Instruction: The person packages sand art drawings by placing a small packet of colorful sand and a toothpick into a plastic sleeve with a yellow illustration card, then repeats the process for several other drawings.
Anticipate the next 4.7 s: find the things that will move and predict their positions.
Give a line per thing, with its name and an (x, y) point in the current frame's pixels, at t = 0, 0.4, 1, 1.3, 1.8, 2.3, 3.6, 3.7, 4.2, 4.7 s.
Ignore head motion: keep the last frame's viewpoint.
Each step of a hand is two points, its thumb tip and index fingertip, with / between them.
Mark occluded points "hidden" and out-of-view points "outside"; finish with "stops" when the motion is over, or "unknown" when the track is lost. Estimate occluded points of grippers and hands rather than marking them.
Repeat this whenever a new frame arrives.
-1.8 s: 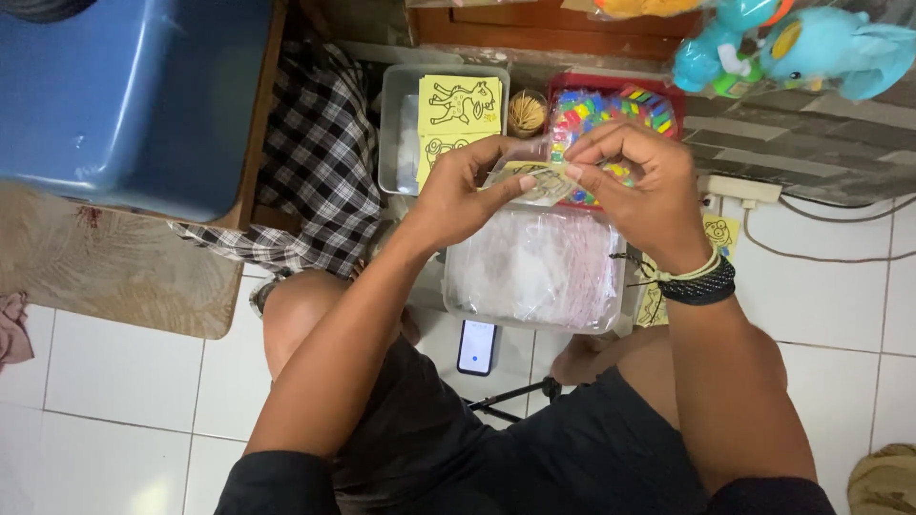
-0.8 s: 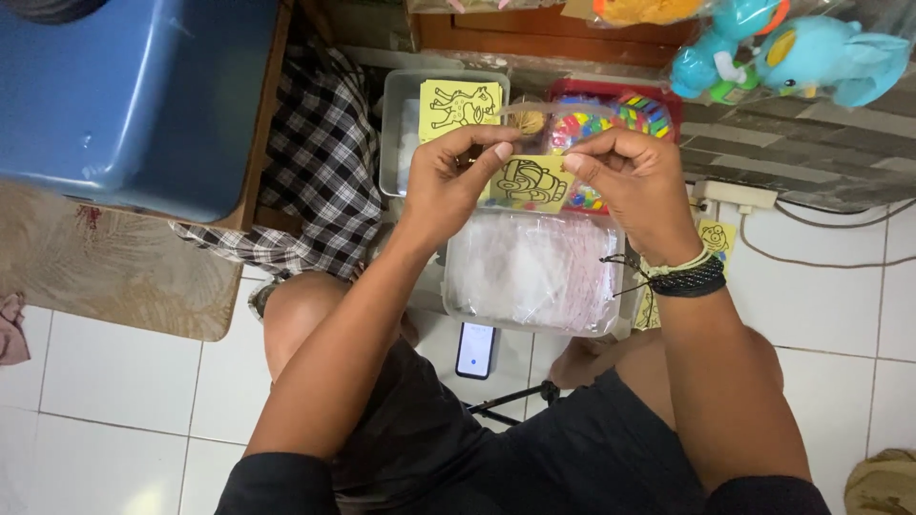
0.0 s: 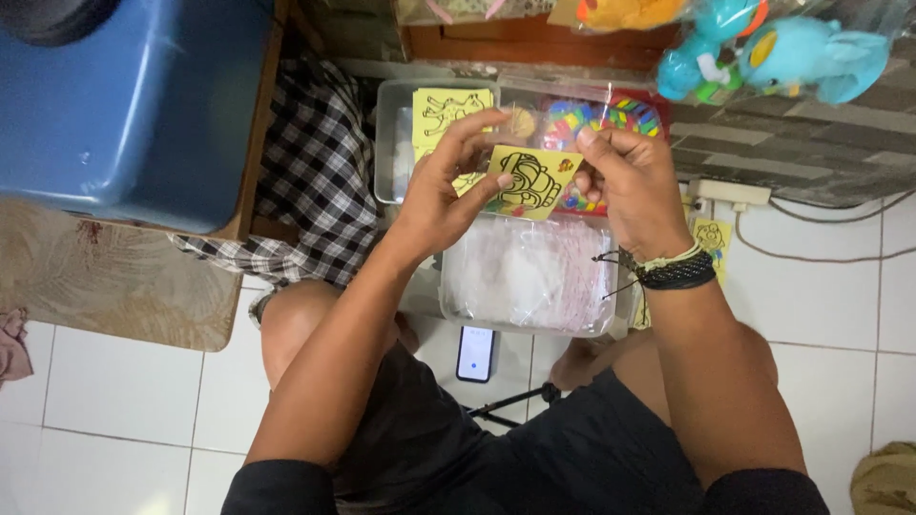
packaged yellow car card with sand in clear sleeve: (531, 182) (515, 190) (512, 183) (508, 184) (515, 189) (513, 178) (785, 263) (768, 288) (672, 309) (673, 299)
left hand: (507, 176)/(502, 113) (503, 168)/(513, 151) (494, 163)/(499, 134) (487, 165)/(493, 150) (493, 176)/(497, 161) (477, 159)/(476, 140) (426, 179)/(427, 168) (410, 182)/(408, 170) (401, 182)/(402, 170) (402, 191)/(406, 179)
right hand: (583, 134)/(573, 151) (574, 141)/(565, 155) (549, 164)/(551, 144) (548, 168)/(550, 155) (552, 164)/(555, 161) (552, 163)/(559, 150) (826, 272)/(830, 268) (803, 304)/(806, 299) (697, 313)/(698, 305) (669, 300)/(695, 301)

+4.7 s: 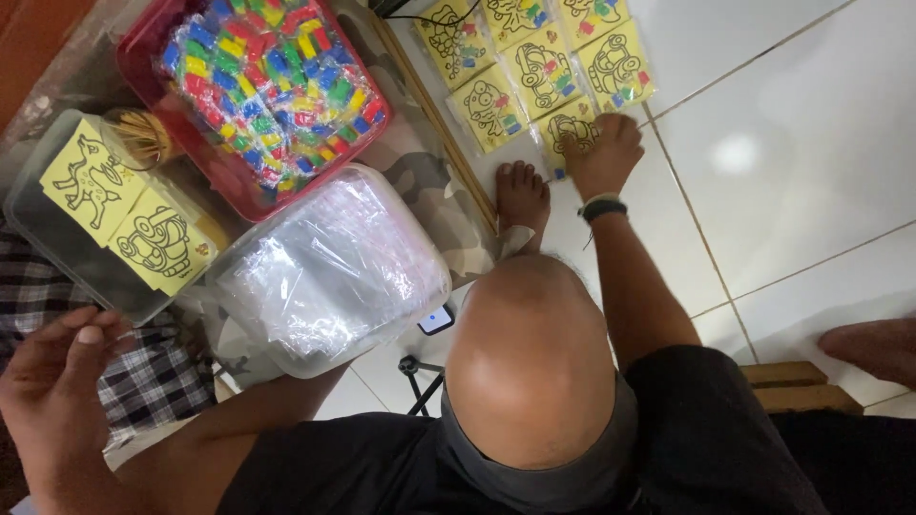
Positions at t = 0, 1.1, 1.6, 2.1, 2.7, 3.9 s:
clear plastic sleeve: hidden hidden (246, 254) (280, 236) (216, 291) (146, 305)
left hand: (88, 334)/(84, 319) (317, 276)/(302, 250) (242, 289)/(216, 266) (273, 288)/(264, 275) (182, 305)/(128, 274) (173, 316)/(169, 290)
right hand: (567, 138)/(595, 120) (96, 113)/(96, 114) (260, 250)/(250, 194) (307, 186)/(297, 190) (217, 242)/(220, 249) (139, 357)/(88, 328)

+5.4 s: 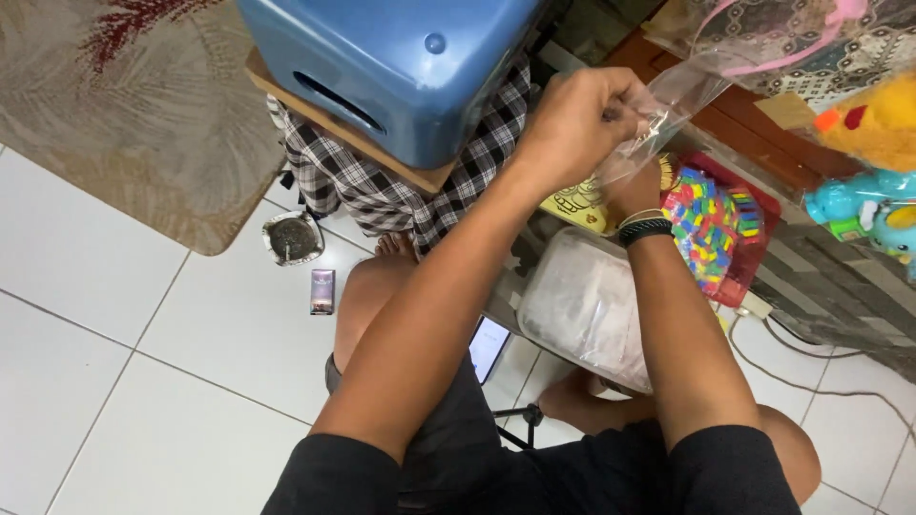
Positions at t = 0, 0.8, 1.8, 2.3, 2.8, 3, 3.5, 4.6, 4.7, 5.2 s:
yellow deer illustration card: hidden (657, 198) (874, 242) (838, 240) (796, 244) (800, 239) (820, 240) (733, 252) (737, 253) (729, 262)
clear plastic sleeve: (658, 122) (699, 117) (693, 284) (695, 288) (677, 306) (678, 302) (685, 294) (690, 270) (690, 269) (738, 264)
left hand: (632, 132)/(643, 117) (674, 134)/(679, 119) (696, 280)/(700, 272) (702, 296)/(707, 279) (695, 302)/(698, 286) (689, 304)/(702, 288) (690, 300)/(701, 282) (676, 286)/(679, 269) (679, 280)/(677, 262) (679, 274)/(672, 264)
right hand: (617, 139)/(616, 142) (672, 231)/(670, 214) (845, 279)/outside (832, 274)/outside (813, 271)/(886, 240) (822, 270)/(897, 237) (843, 264)/outside (799, 254)/(816, 238) (801, 251)/(822, 236) (815, 277)/(813, 251)

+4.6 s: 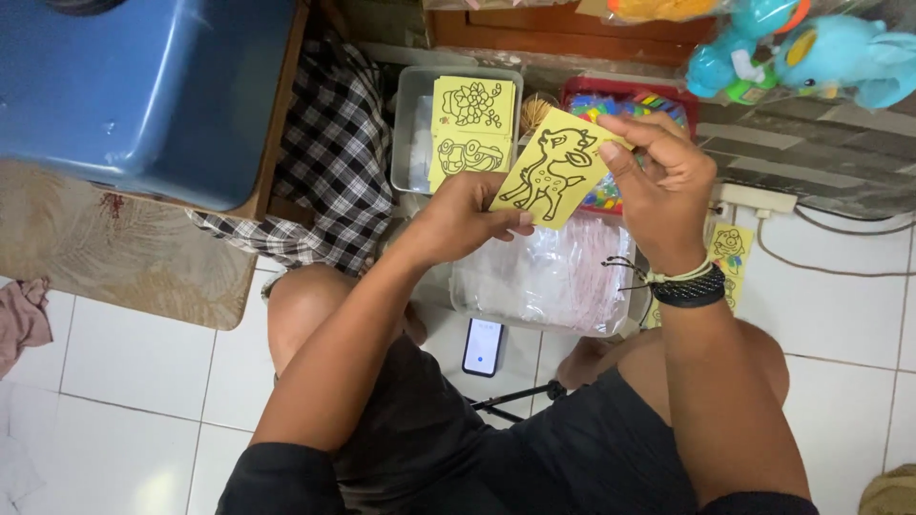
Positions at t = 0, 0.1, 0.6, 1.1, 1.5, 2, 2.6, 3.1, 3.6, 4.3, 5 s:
yellow deer illustration card: (557, 167) (559, 167) (540, 180) (516, 223) (508, 225) (512, 194) (484, 163) (475, 151) (489, 157) (544, 205) (539, 206)
clear plastic sleeve: (537, 200) (537, 200) (543, 179) (524, 205) (522, 203) (535, 172) (496, 134) (490, 120) (504, 126) (567, 181) (558, 184)
small packet of colorful sand: hidden hidden hidden hidden hidden hidden hidden hidden (645, 139) (632, 143) (592, 159)
left hand: (525, 221)/(530, 204) (524, 214)/(527, 197) (521, 209)/(517, 202) (521, 223)/(521, 214) (523, 218)/(522, 196) (502, 197)/(505, 183) (472, 164)/(470, 148) (467, 151)/(467, 118) (473, 160)/(469, 143) (531, 210)/(527, 198) (532, 213)/(534, 201)
right hand: (596, 144)/(601, 121) (587, 141)/(602, 117) (573, 166)/(572, 140) (546, 193)/(542, 182) (541, 196)/(542, 186) (573, 182)/(574, 174) (653, 150)/(640, 140) (636, 163)/(635, 161) (653, 120)/(651, 101) (604, 156)/(618, 142) (579, 165)/(587, 147)

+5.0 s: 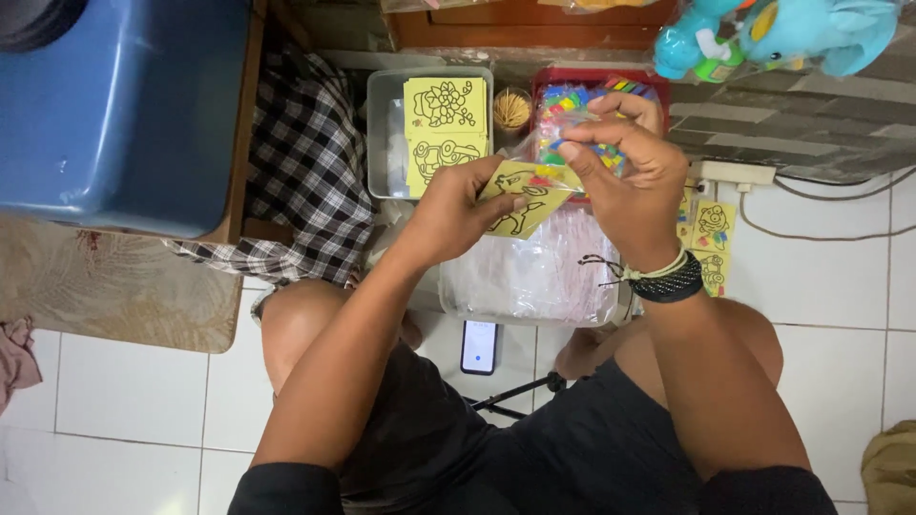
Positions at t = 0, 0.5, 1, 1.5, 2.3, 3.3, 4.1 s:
yellow deer illustration card: (524, 199) (520, 194) (521, 177) (422, 96) (390, 85) (513, 170) (523, 202)
clear plastic sleeve: (541, 175) (537, 164) (535, 149) (424, 75) (389, 60) (532, 149) (536, 179)
small packet of colorful sand: (572, 147) (544, 193) (529, 200) (442, 115) (399, 116) (508, 191) (530, 227)
left hand: (517, 206)/(518, 194) (516, 201)/(517, 189) (504, 186)/(517, 159) (414, 100)/(409, 77) (379, 107)/(368, 78) (489, 181)/(493, 167) (509, 209)/(514, 195)
right hand: (559, 154)/(567, 135) (565, 169)/(563, 134) (582, 141)/(583, 129) (549, 129)/(546, 121) (533, 92)/(531, 79) (648, 101)/(673, 95) (562, 141)/(565, 128)

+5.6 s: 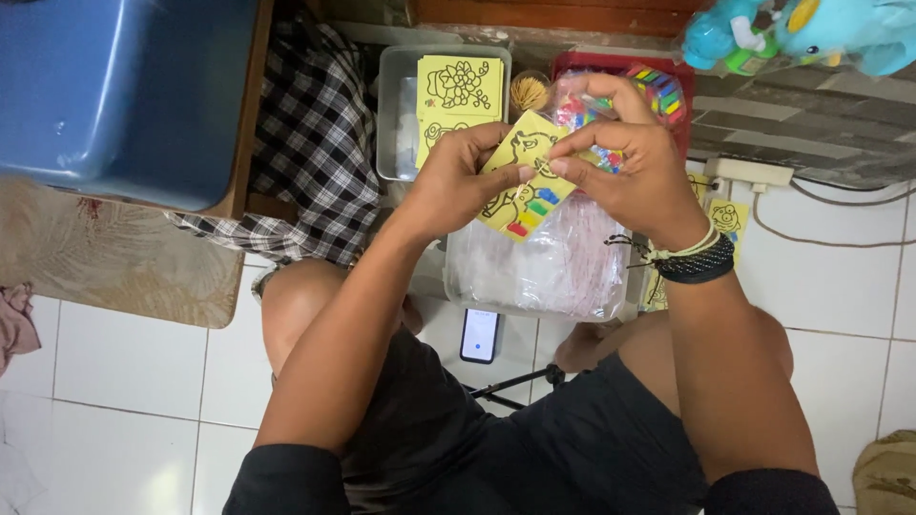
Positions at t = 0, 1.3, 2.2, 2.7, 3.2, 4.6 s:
yellow deer illustration card: (525, 175) (536, 141) (528, 157) (517, 172) (519, 173) (525, 158)
clear plastic sleeve: (544, 152) (557, 96) (544, 126) (534, 137) (537, 136) (542, 123)
small packet of colorful sand: (532, 210) (555, 173) (548, 176) (535, 197) (536, 203) (548, 179)
left hand: (526, 176)/(528, 161) (528, 138)/(520, 137) (514, 120)/(523, 116) (508, 118)/(516, 118) (505, 113)/(513, 120) (488, 105)/(461, 37)
right hand: (554, 171)/(553, 162) (600, 120)/(596, 105) (581, 121)/(578, 125) (578, 139)/(566, 145) (583, 139)/(569, 153) (592, 120)/(603, 148)

